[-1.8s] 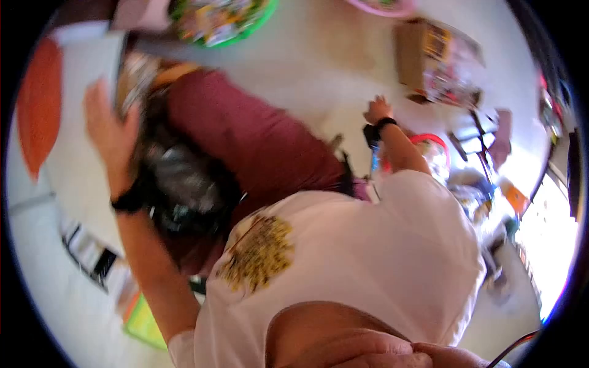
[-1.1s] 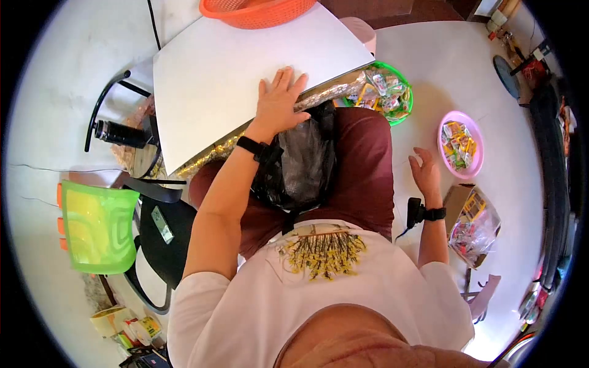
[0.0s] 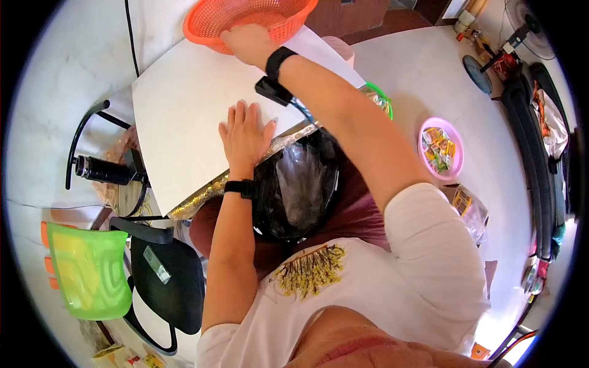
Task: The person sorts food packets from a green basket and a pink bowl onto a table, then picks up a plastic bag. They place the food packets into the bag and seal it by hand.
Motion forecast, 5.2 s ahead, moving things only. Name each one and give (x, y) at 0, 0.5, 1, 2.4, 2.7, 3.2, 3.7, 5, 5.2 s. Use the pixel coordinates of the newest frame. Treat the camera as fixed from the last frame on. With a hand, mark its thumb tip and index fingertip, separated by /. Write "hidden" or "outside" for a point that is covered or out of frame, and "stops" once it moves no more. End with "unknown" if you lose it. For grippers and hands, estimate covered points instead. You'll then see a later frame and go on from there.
orange plastic colander basket: (248, 18) (324, 35) (432, 196) (426, 216) (435, 217) (440, 215) (471, 223) (411, 201) (407, 203)
cardboard box with plastic bags: (467, 210) (467, 210) (467, 210) (467, 210) (467, 210) (467, 210) (482, 206) (486, 231) (486, 231)
left hand: (271, 122)/(252, 105) (274, 125)/(257, 107) (270, 122)/(254, 104) (269, 123)/(252, 104) (265, 122)/(251, 103) (263, 124)/(253, 104) (251, 130)/(252, 112) (265, 125)/(252, 107) (264, 125)/(256, 107)
right hand: (232, 47)/(232, 38) (352, 59)/(358, 46) (427, 209)/(434, 209) (415, 227)/(419, 223) (419, 231)/(417, 229) (408, 212)/(412, 214) (461, 223)/(461, 225) (392, 221)/(394, 221) (387, 230)/(388, 228)

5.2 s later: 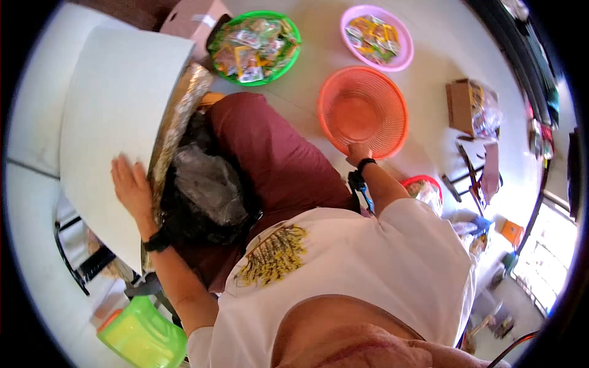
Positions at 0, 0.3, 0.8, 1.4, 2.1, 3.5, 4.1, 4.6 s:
orange plastic colander basket: (363, 113) (362, 112) (376, 87) stops
pink plastic bowl: (376, 38) (376, 38) (376, 38) (376, 38) (376, 38) (332, 82) (338, 83) (312, 106)
left hand: (136, 164)/(121, 154) (135, 164)/(120, 154) (194, 59)/(190, 27) (197, 55)/(196, 27) unknown
right hand: (351, 156)/(352, 152) (344, 164)/(346, 158) (331, 81)/(332, 81) (374, 59)/(372, 60) (377, 61)/(371, 61) (329, 117)/(326, 118) (344, 140)/(349, 137) (345, 112)/(346, 105)

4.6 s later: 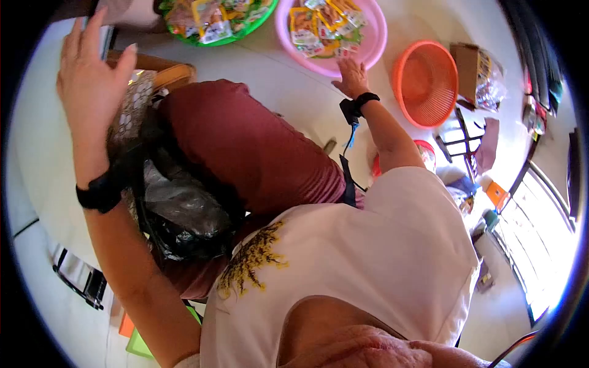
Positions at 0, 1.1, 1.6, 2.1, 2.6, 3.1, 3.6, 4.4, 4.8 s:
pale clear food packet: hidden (222, 6) (326, 53) (423, 135) (468, 195) (417, 173) hidden hidden hidden
green food packet: hidden hidden hidden hidden hidden hidden hidden (265, 4) (285, 57)
right hand: (340, 72)/(341, 63) (206, 12)/(206, 15) unknown

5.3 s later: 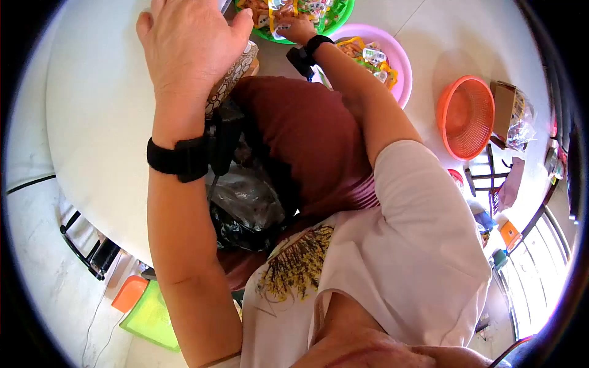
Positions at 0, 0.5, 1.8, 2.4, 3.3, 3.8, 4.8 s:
yellow food packet with white label: (283, 18) (287, 24) hidden (363, 58) hidden hidden hidden
right hand: (277, 32)/(281, 22) (286, 26)/(288, 25) (358, 11)/(349, 9) (362, 64)/(365, 61) (346, 28)/(342, 30) (338, 33)/(340, 33) (266, 19)/(270, 20)

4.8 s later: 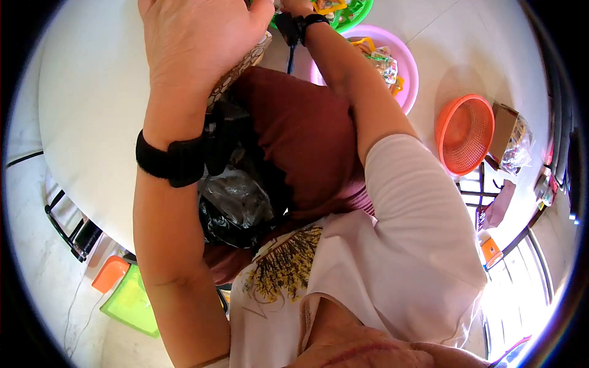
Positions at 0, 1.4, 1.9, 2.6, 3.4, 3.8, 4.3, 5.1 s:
yellow food packet: (329, 6) (323, 6) (360, 55) (356, 56) (352, 56) hidden hidden hidden
green food packet: hidden hidden hidden outside (378, 64) hidden hidden hidden
right hand: (278, 6)/(282, 8) (330, 1)/(334, 8) (378, 61)/(378, 61) outside (372, 65)/(377, 63) (328, 16)/(339, 15) (313, 10)/(327, 13) (341, 34)/(351, 30)

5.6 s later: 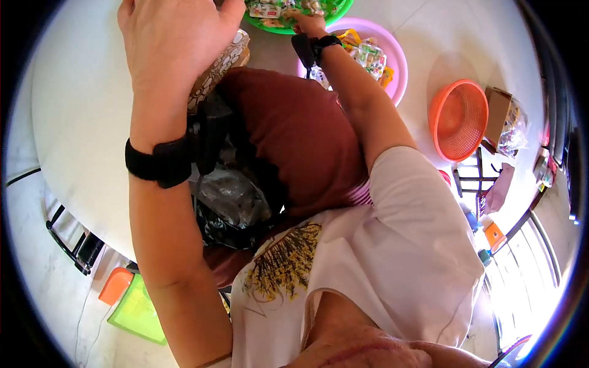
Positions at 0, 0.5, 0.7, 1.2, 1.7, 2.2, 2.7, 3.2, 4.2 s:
green food packet: (296, 13) (341, 45) (356, 49) hidden hidden hidden hidden hidden hidden
green food packet: hidden (265, 16) (265, 16) (261, 10) (272, 13) (354, 63) hidden hidden hidden
green food packet: hidden hidden hidden hidden hidden hidden (307, 4) (320, 22) (348, 32)
right hand: (291, 19)/(297, 18) (360, 52)/(356, 52) (367, 45)/(369, 41) (262, 13)/(261, 9) (275, 19)/(275, 18) (356, 56)/(356, 52) (305, 14)/(323, 6) (317, 28)/(326, 32) (269, 31)/(271, 21)

